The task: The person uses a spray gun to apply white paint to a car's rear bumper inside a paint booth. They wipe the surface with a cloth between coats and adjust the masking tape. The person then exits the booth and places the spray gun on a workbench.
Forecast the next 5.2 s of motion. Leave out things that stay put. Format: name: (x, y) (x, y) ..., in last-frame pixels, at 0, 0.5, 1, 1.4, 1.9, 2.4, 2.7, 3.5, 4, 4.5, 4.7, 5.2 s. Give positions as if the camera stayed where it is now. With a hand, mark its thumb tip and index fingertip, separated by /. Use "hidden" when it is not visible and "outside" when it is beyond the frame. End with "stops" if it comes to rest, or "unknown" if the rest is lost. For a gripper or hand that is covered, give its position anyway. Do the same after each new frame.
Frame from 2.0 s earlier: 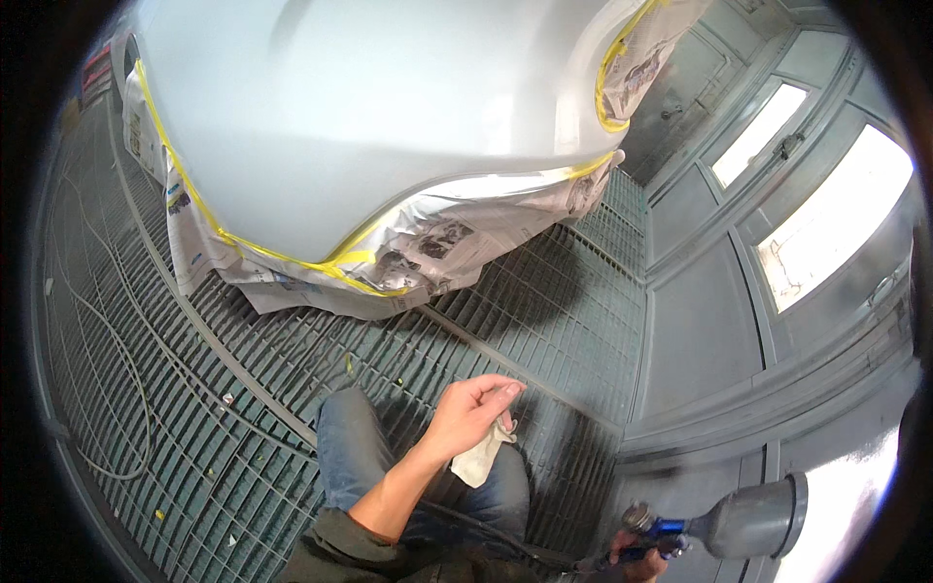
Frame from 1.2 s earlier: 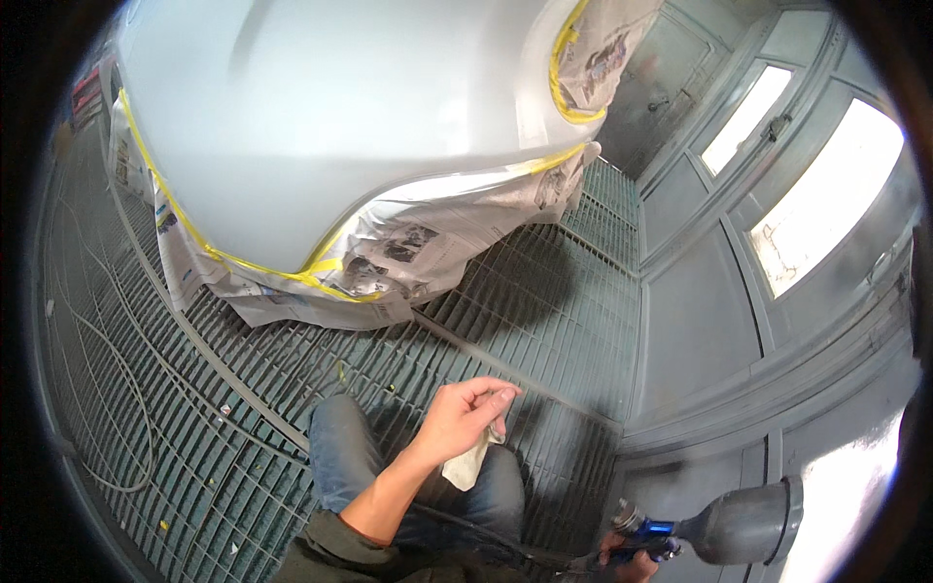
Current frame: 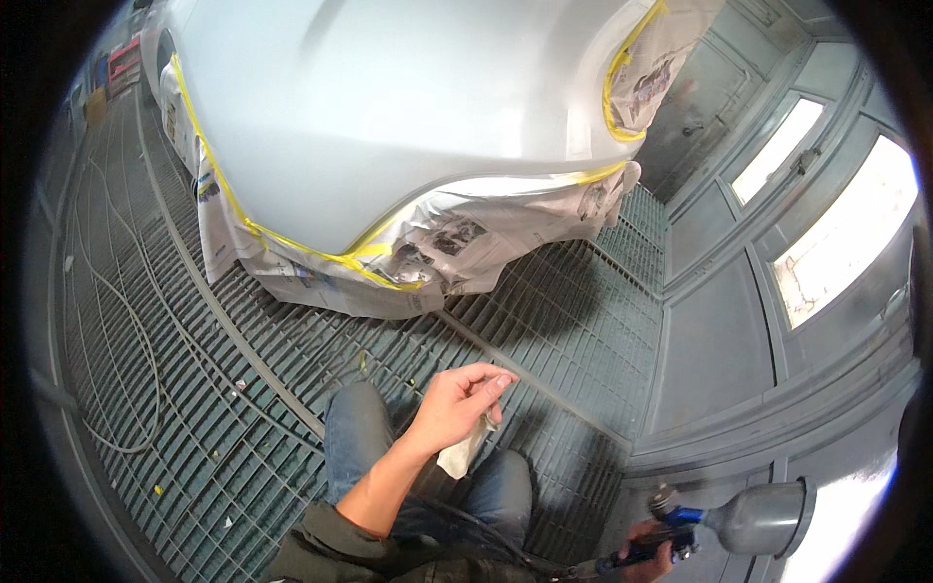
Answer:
blue spray gun with gray cup: (704, 519) (674, 537) (708, 529) (600, 513) (608, 524) (605, 527) (608, 523) (598, 512) (599, 503) (598, 515) (614, 507) (600, 516)
round gray cup lid: (800, 517) (775, 525) (779, 538) (717, 515) hidden hidden hidden hidden hidden hidden (683, 510) hidden
cream wiping cloth: (461, 452) (490, 446) (482, 464) (475, 424) (470, 439) (483, 438) (485, 439) (484, 438) (479, 432) stops
gray air hose: (201, 382) (206, 381) (226, 373) (280, 379) (283, 387) (266, 396) (264, 398) (252, 389) (224, 374) (245, 373) (236, 373) (254, 375)
left hand: (505, 382)/(513, 382) (546, 381)/(551, 383) (546, 402)/(549, 402) (514, 374)/(517, 375) (506, 397)/(508, 396) (516, 393)/(519, 393) (520, 395)/(524, 395) (522, 395)/(524, 394) (520, 387)/(521, 387) (512, 393)/(515, 393) stops
right hand: (667, 544)/(649, 529) (642, 557)/(622, 542) (700, 534)/(689, 520) (601, 526)/(573, 490) (598, 540)/(575, 507) (596, 538)/(574, 528) (599, 537)/(578, 529) (591, 534)/(568, 519) (596, 525)/(568, 515) (588, 533)/(568, 514) (597, 524)/(574, 510) (601, 531)/(578, 516)

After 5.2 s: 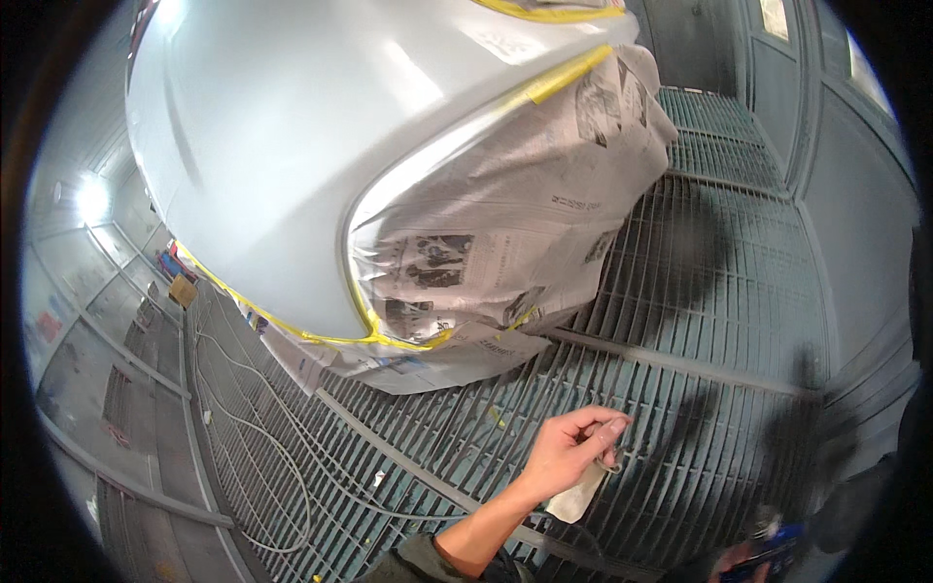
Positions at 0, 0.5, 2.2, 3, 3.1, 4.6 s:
blue spray gun with gray cup: (780, 539) (759, 554) hidden hidden hidden hidden
cream wiping cloth: (576, 496) (587, 501) outside hidden hidden hidden
gray air hose: (335, 474) (343, 474) (243, 488) (91, 464) (91, 467) (145, 519)
left hand: (619, 426)/(628, 422) (629, 447)/(636, 438) outside unknown
right hand: (779, 559)/(752, 547) (765, 572)/(745, 552) unknown

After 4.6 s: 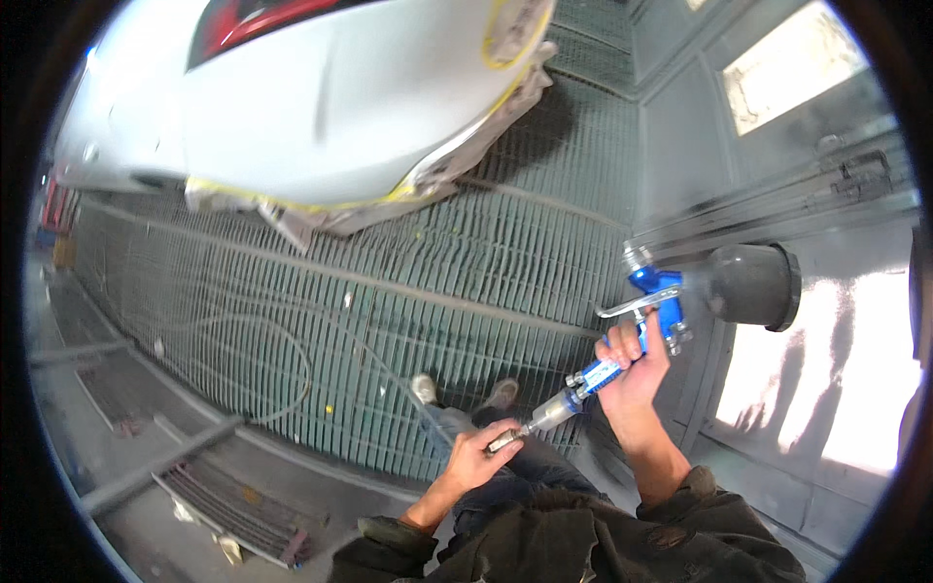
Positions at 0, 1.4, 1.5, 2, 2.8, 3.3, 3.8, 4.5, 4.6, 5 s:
blue spray gun with gray cup: (668, 303) outside outside outside outside outside outside outside outside outside
round gray cup lid: (787, 289) outside outside outside outside outside outside outside outside outside
left hand: (512, 444)/(508, 426) (590, 0)/(584, 2) outside outside outside outside outside outside outside outside
right hand: (656, 314)/(648, 312) outside outside outside outside outside outside outside outside outside

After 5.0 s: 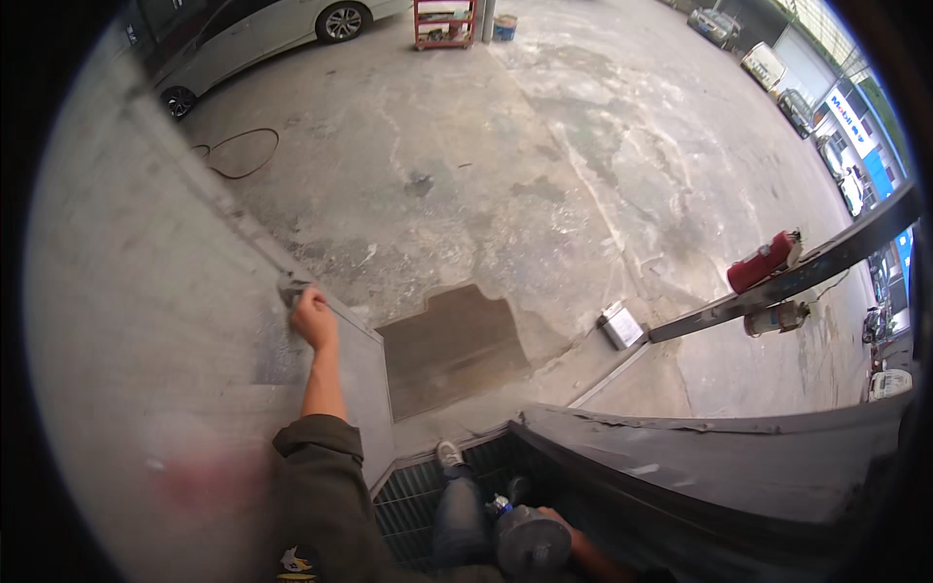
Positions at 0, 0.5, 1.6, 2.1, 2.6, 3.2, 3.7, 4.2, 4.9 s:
blue spray gun with gray cup: (515, 522) (405, 334) (185, 174) (124, 192) (90, 224) (63, 286) (53, 315) (48, 321) (41, 307)
round gray cup lid: (535, 547) (417, 328) (147, 162) (97, 187) (69, 219) (46, 286) hidden (39, 346) hidden
gray metal booth door: (182, 350) (151, 456) hidden hidden hidden hidden hidden hidden hidden
left hand: (314, 304)/(319, 304) (234, 352)/(236, 349) (159, 167)/(150, 161) (105, 188)/(100, 184) (75, 220)/(73, 217) (52, 284)/(48, 288) unknown
right hand: (522, 528)/(521, 522) (403, 341)/(403, 337) (181, 181)/(179, 188) (126, 188)/(123, 195) (91, 224)/(90, 228) (65, 282)/(62, 285) (54, 313)/(52, 314) (49, 321)/(48, 319) (42, 309)/(42, 306)

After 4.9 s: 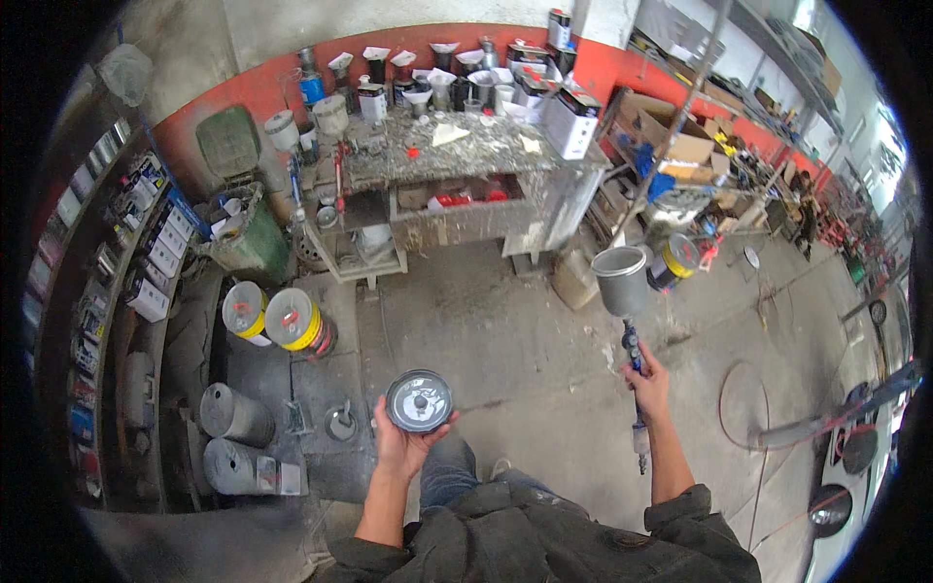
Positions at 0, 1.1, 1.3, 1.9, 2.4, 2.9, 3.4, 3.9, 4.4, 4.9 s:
blue spray gun with gray cup: (628, 324) (560, 124) (557, 116) (546, 82) (534, 77) (543, 80) (503, 130) (384, 146) (381, 142) hidden
round gray cup lid: (420, 401) (459, 154) (461, 153) (464, 155) (465, 157) (465, 157) (465, 157) (465, 157) (465, 157) hidden
left hand: (381, 395)/(429, 386) (447, 167)/(455, 173) (450, 167)/(457, 172) (456, 168)/(460, 172) (457, 174)/(457, 178) (450, 173)/(447, 176) (403, 208)/(406, 209) (367, 240)/(369, 244) (377, 237)/(378, 240) (517, 292)/(517, 293)
right hand: (623, 370)/(636, 344) (565, 144)/(571, 132) (565, 133)/(569, 122) (565, 96)/(554, 84) (553, 84)/(543, 76) (561, 94)/(553, 83) (499, 155)/(504, 159) (376, 169)/(391, 159) (414, 199)/(420, 191) (604, 439)/(598, 450)

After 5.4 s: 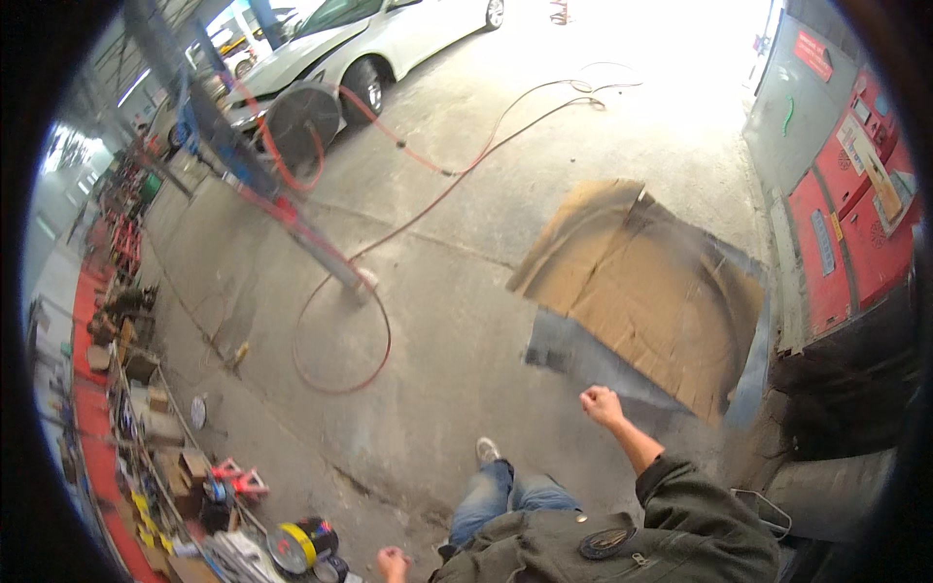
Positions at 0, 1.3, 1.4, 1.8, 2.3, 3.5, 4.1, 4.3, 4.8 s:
left hand: (398, 548)/(398, 548) (531, 79)/(532, 81) (545, 69)/(546, 71) (577, 77)/(579, 78) (629, 34)/(632, 35) (677, 27)/(678, 28) (684, 32)/(684, 32) (694, 24)/(695, 25) (705, 37)/(705, 36)
right hand: (581, 398)/(583, 401) (627, 156)/(624, 157) (632, 150)/(630, 150) (675, 79)/(675, 81) (692, 80)/(691, 81) (714, 55)/(715, 58) (724, 48)/(724, 49) (727, 53)/(726, 52) (738, 47)/(738, 48)

